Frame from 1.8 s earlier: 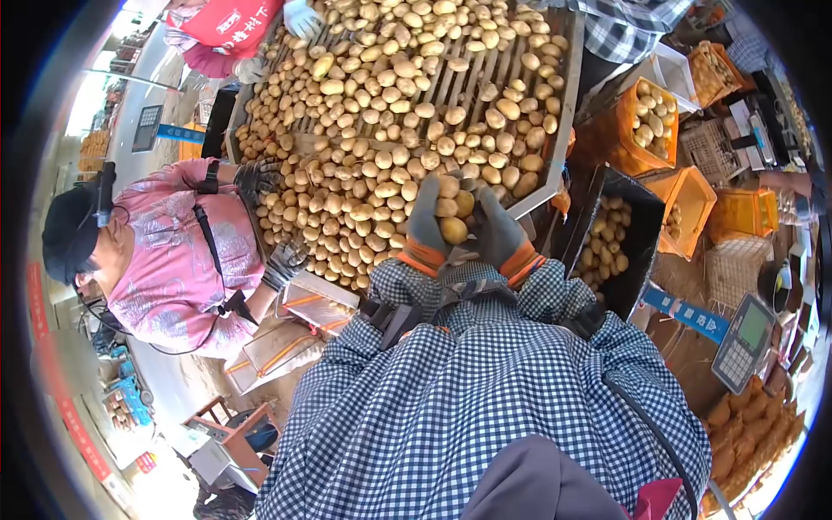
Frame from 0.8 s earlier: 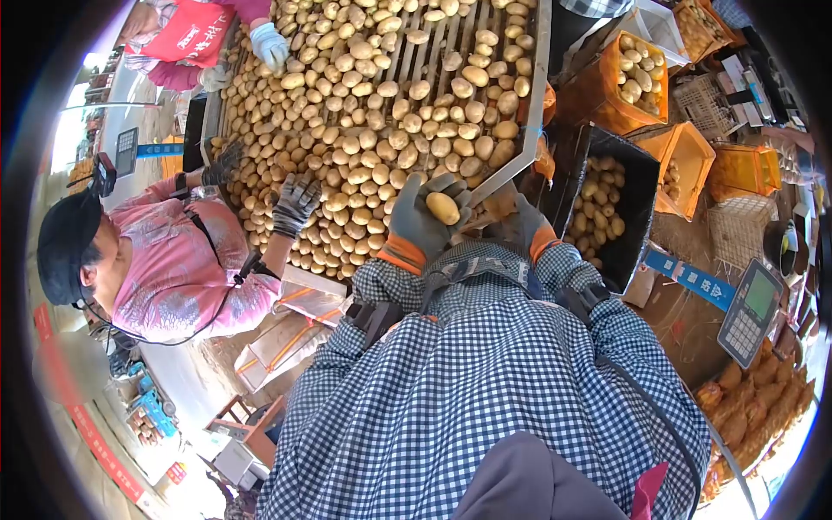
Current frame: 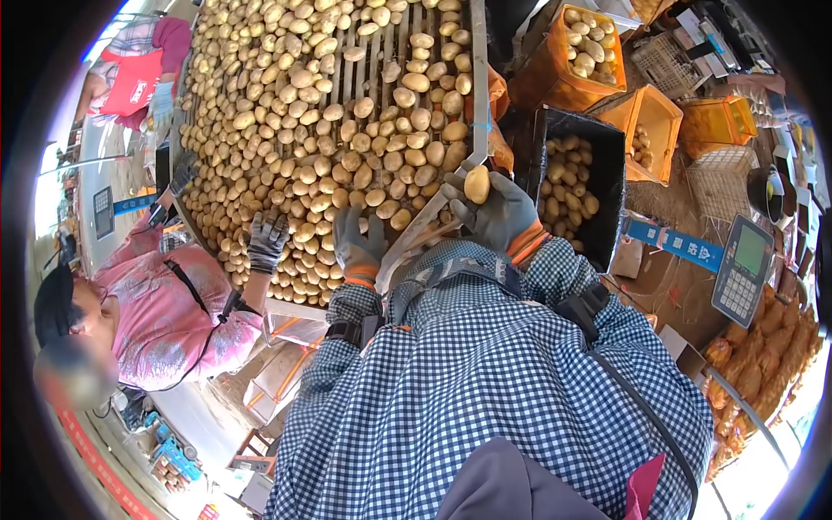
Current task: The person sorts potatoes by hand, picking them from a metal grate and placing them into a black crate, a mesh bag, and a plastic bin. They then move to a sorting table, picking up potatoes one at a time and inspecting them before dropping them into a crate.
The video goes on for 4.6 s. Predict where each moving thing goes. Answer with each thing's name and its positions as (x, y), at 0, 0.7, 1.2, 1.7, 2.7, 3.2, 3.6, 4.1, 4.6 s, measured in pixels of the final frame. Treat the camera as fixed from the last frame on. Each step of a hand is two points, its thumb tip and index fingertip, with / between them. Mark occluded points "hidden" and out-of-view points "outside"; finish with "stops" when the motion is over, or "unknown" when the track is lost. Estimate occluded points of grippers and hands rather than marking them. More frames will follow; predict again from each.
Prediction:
flat metal bar: (298, 311) (298, 311) (298, 311) (298, 311) (298, 311) (298, 311) (298, 311) (305, 301) (325, 291)
oval yellow potato: (477, 185) (533, 209) hidden hidden hidden hidden hidden hidden hidden
left hand: (374, 219)/(358, 205) (384, 229)/(369, 212) (384, 229)/(370, 211) (384, 228)/(371, 210) (378, 237)/(357, 213) (318, 240)/(301, 221) (308, 307)/(286, 309) (328, 289)/(319, 301) (345, 283)/(347, 268)
right hand: (496, 169)/(466, 167) (542, 191)/(531, 202) (579, 204)/(578, 203) (581, 158)/(579, 152) (388, 179)/(384, 147) (369, 222)/(357, 188) (367, 233)/(351, 200) (347, 218)/(352, 205) (357, 255)/(353, 241)

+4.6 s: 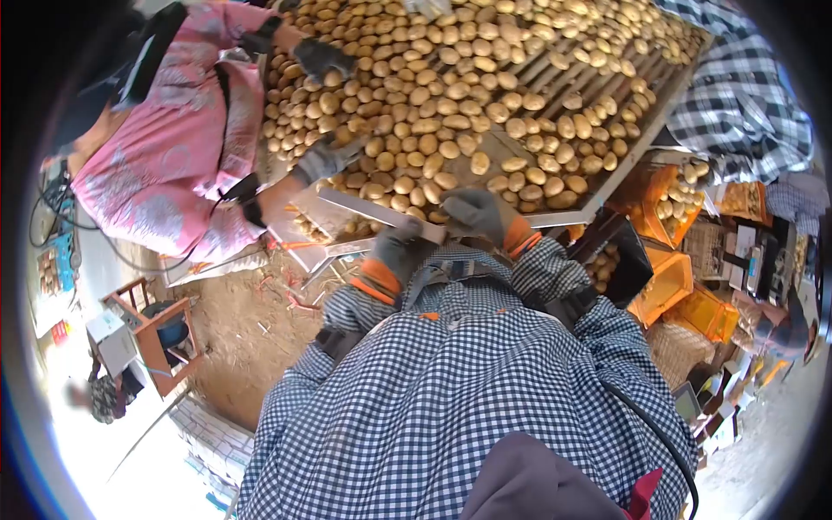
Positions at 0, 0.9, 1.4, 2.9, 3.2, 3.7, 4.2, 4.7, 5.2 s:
flat metal bar: (381, 214) (644, 260) (573, 186) (487, 188) stops
handful of potatoes: hidden hidden hidden hidden hidden (352, 171) (374, 223) (356, 210) (366, 206)
left hand: (415, 225)/(420, 212) (567, 202)/(571, 191) (491, 197)/(498, 179) (373, 213)/(356, 183) (354, 161)/(344, 142) (369, 166)/(365, 166) (359, 194)/(394, 197) (347, 186)/(375, 178) (365, 183)/(387, 177)
right hand: (449, 211)/(444, 194) (644, 267)/(635, 249) (608, 199)/(604, 179) (426, 170)/(414, 153) (482, 140)/(476, 128) (496, 152)/(502, 156) (402, 161)/(407, 138) (391, 185)/(377, 154) (470, 176)/(476, 141)

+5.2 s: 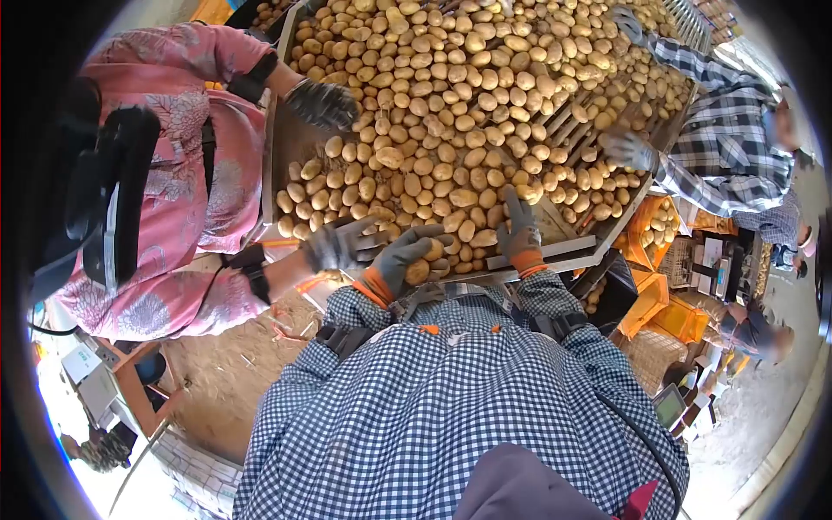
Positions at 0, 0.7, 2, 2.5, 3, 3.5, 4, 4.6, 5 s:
handful of potatoes: (424, 263) (397, 258) (421, 205) (409, 183) (406, 194) (424, 210) (431, 239) (432, 272) (568, 323)
large oblong potato: hidden hidden hidden hidden hidden (551, 129) (509, 120) (548, 191) (570, 341)
left hand: (427, 240)/(441, 232) (409, 253)/(413, 238) (412, 170)/(443, 187) (418, 173)/(427, 154) (394, 164)/(426, 165) (419, 177)/(446, 183) (429, 209)/(457, 217) (427, 245)/(447, 241) (568, 321)/(574, 320)
right hand: (505, 226)/(511, 192) (411, 168)/(426, 133) (497, 118)/(499, 116) (480, 88)/(486, 68) (487, 91)/(494, 70) (554, 115)/(551, 111) (524, 128)/(516, 112) (549, 201)/(543, 182) (580, 341)/(576, 329)

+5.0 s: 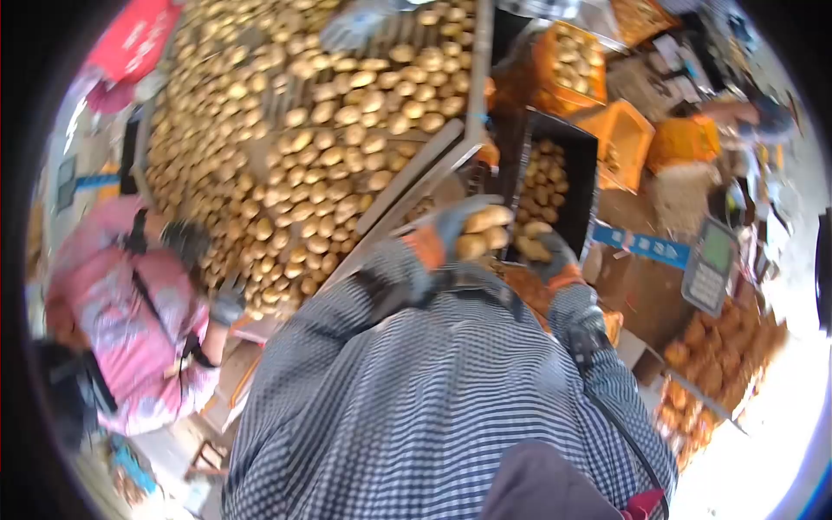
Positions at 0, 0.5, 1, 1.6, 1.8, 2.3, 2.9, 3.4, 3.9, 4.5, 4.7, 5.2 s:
pair of potatoes: hidden hidden hidden hidden hidden (297, 299) (293, 307) (294, 291) (294, 292) (288, 298) (287, 302) (279, 297)
left hand: (478, 230)/(490, 223) (423, 202)/(408, 173) (307, 263)/(305, 254) (305, 221)/(293, 204) (301, 222)/(291, 219) (267, 293)/(286, 273) (269, 294)/(287, 272) (270, 278)/(291, 255) (267, 277)/(289, 252) (263, 287)/(281, 263) (263, 292)/(279, 266) (255, 287)/(273, 262)
right hand: (542, 236)/(532, 225) (528, 201)/(530, 195) (328, 201)/(326, 183) (329, 180)/(341, 179) (307, 205)/(317, 197) (287, 253)/(275, 237) (311, 148)/(309, 120) (299, 192)/(292, 157) (349, 158)/(346, 133) (289, 204)/(280, 177) (279, 189)/(274, 172) (269, 153)/(265, 130)

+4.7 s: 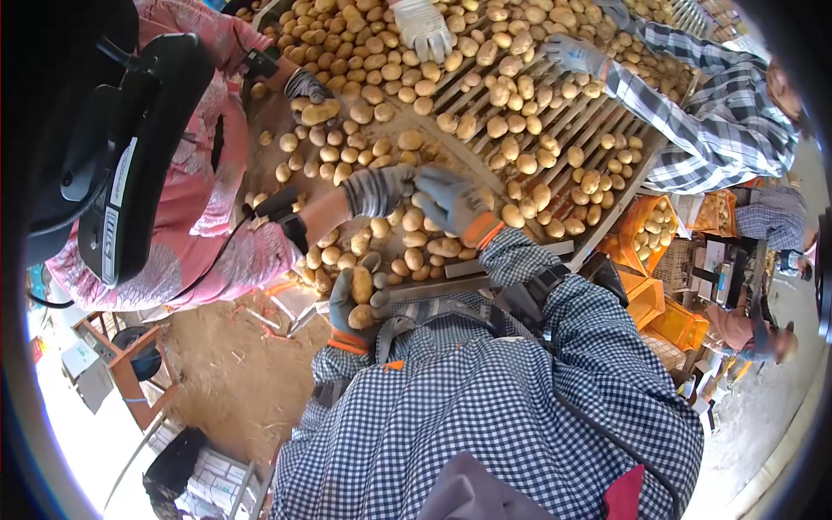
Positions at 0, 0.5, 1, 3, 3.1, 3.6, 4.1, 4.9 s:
pair of potatoes: (361, 298) (355, 288) (346, 276) (344, 258) (347, 259) (358, 270) (486, 358) (462, 353)
bunch of brown potatoes: hidden hidden hidden (369, 238) (372, 239) (399, 264) (521, 378) (509, 325)
left hand: (341, 272)/(372, 257) (334, 259)/(367, 248) (327, 248)/(361, 237) (364, 258)/(364, 226) (373, 260)/(359, 224) (339, 236)/(367, 228) (508, 339)/(513, 328) (456, 316)/(485, 325)
right hand: (426, 191)/(429, 169) (441, 151)/(450, 123) (485, 78)/(493, 77) (416, 165)/(423, 138) (417, 171)/(421, 145) (407, 257)/(389, 238) (548, 378)/(523, 339) (531, 319)/(514, 303)

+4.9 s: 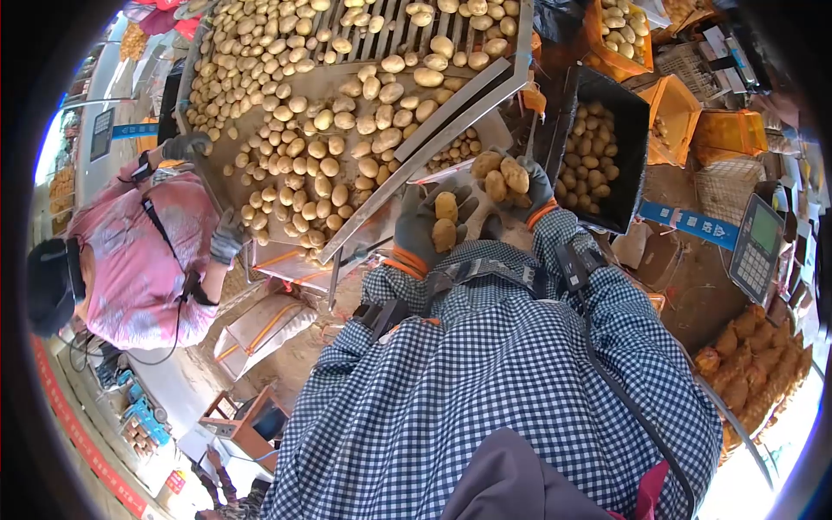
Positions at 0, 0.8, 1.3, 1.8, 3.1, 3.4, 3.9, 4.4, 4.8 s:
two small potatoes: hidden hidden hidden hidden (449, 45) (530, 81) hidden hidden hidden
left hand: (406, 184)/(453, 181) (424, 192)/(459, 190) (445, 201)/(452, 196) (461, 194)/(468, 188) (366, 163)/(388, 159) (387, 146)/(404, 143) (436, 112)/(434, 94) (366, 163)/(365, 146) (313, 197)/(298, 182)
right hand: (518, 156)/(493, 152) (520, 168)/(503, 172) (520, 174)/(505, 183) (494, 161)/(487, 163) (438, 42)/(439, 30) (539, 66)/(517, 58) (487, 55)/(484, 37) (448, 54)/(445, 32) (438, 69)/(441, 28)

